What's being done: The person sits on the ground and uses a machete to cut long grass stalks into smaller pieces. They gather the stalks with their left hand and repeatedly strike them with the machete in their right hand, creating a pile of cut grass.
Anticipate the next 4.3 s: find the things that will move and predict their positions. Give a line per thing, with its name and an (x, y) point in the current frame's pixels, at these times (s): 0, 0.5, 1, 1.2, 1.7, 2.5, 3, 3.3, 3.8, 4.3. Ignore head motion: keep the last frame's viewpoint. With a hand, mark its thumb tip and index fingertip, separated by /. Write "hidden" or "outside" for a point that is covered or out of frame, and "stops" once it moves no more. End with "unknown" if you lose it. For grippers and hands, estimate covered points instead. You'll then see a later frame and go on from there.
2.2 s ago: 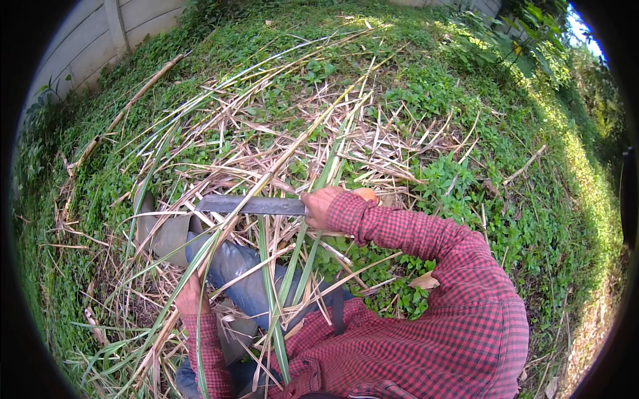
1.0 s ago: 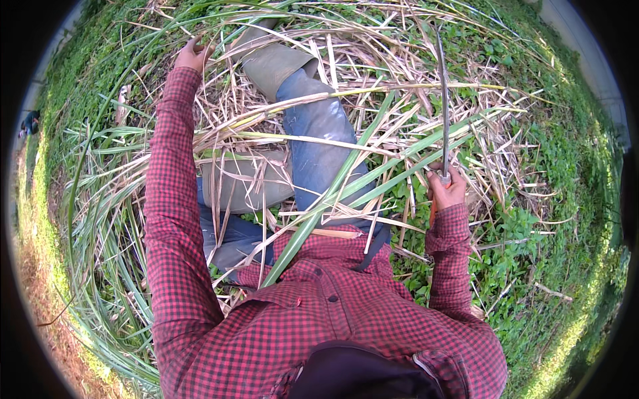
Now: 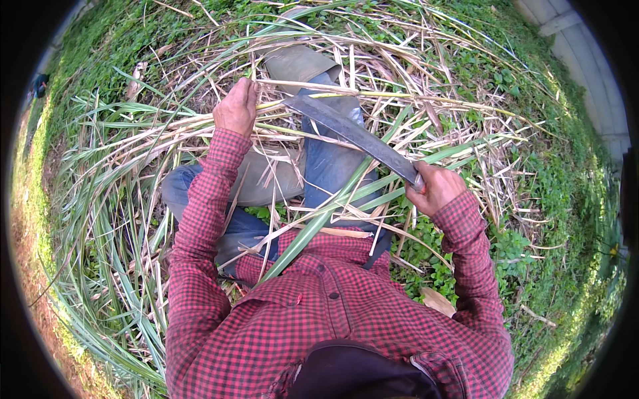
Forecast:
machete with orange handle: (361, 139) (366, 124) (366, 109) (334, 107) (429, 99) (451, 78) (413, 23) outside (449, 100) (425, 121)
long yellow-green grass stalk: (344, 95) (353, 112) (339, 110) (331, 91) (350, 89) (359, 74) outside outside (381, 35) (381, 35)
left hand: (254, 87)/(249, 87) (268, 98)/(265, 93) (246, 132)/(230, 132) (237, 120)/(224, 119) (225, 114)/(213, 115) (220, 106)/(210, 93) (219, 12)/(202, 10) outside outside (97, 110)/(93, 104)
right hand: (413, 187)/(419, 174) (396, 167)/(410, 159) (380, 158)/(394, 156) (379, 151)/(395, 145) (436, 141)/(448, 142) (444, 137)/(449, 135) (420, 89)/(424, 86) outside (442, 118)/(445, 120) (422, 143)/(422, 149)

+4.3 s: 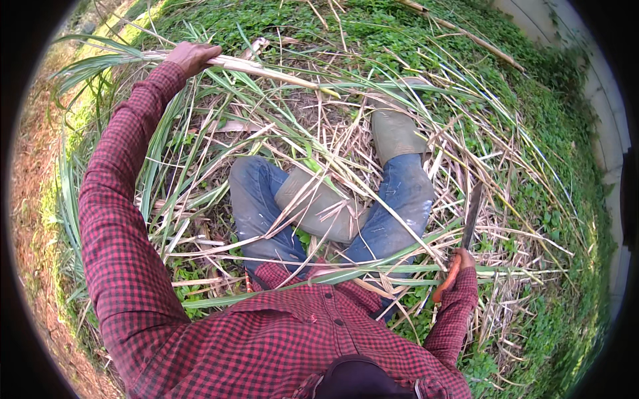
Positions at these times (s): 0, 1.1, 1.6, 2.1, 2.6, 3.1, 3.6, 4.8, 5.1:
machete with orange handle: (468, 229) (465, 217) (462, 236) (475, 256) (477, 287) (460, 281) (461, 279) (460, 281) (462, 289)
long yellow-green grass stalk: (489, 190) (489, 190) (489, 190) (489, 190) (489, 190) (539, 220) (561, 221) (551, 253) (551, 253)
leafy grass stalk top with pale sheath: (200, 59) (108, 247) stops
thin pale grass stem with green leaves: (324, 155) (302, 151) (307, 159) (153, 142) hidden hidden hidden hidden hidden
left hand: (209, 63)/(209, 56) (293, 171)/(302, 150) (311, 158)/(315, 154) (122, 142)/(125, 118) (225, 121)/(230, 106) (436, 149)/(450, 135) (466, 138)/(465, 132) (501, 215)/(523, 201) (384, 185)/(398, 165)
right hand: (457, 247)/(455, 251) (465, 237)/(445, 248) (450, 250)/(446, 258) (456, 265)/(451, 272) (457, 291)/(456, 299) (433, 299)/(437, 307) (432, 298)/(435, 306) (433, 298)/(436, 305) (435, 307)/(441, 315)

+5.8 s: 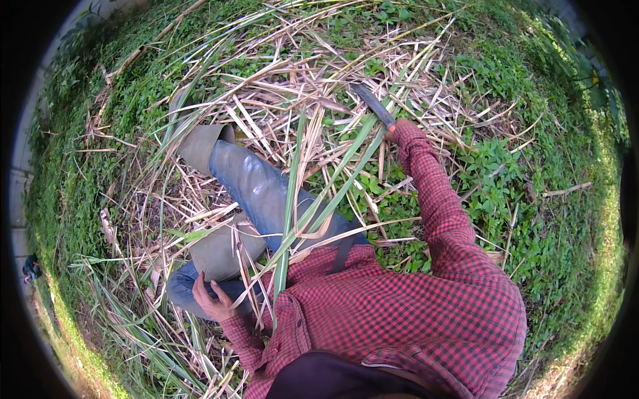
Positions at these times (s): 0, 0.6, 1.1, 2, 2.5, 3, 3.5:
machete with orange handle: (375, 106) (405, 86) (382, 18) (372, 118) (384, 149) (382, 148) (389, 142)
long yellow-green grass stalk: (384, 44) (384, 44) outside outside hidden hidden hidden
left hand: (211, 286)/(200, 279) (206, 305)/(187, 306) (215, 312)/(197, 313) (244, 340)/(232, 340) (244, 320)/(232, 318) (196, 360)/(189, 359) (132, 304)/(130, 292)
right hand: (388, 141)/(402, 134) (413, 113)/(427, 105) (382, 39)/(399, 35) (386, 157)/(400, 150) (391, 185)/(401, 174) (392, 187)/(400, 171) (393, 185)/(404, 169)

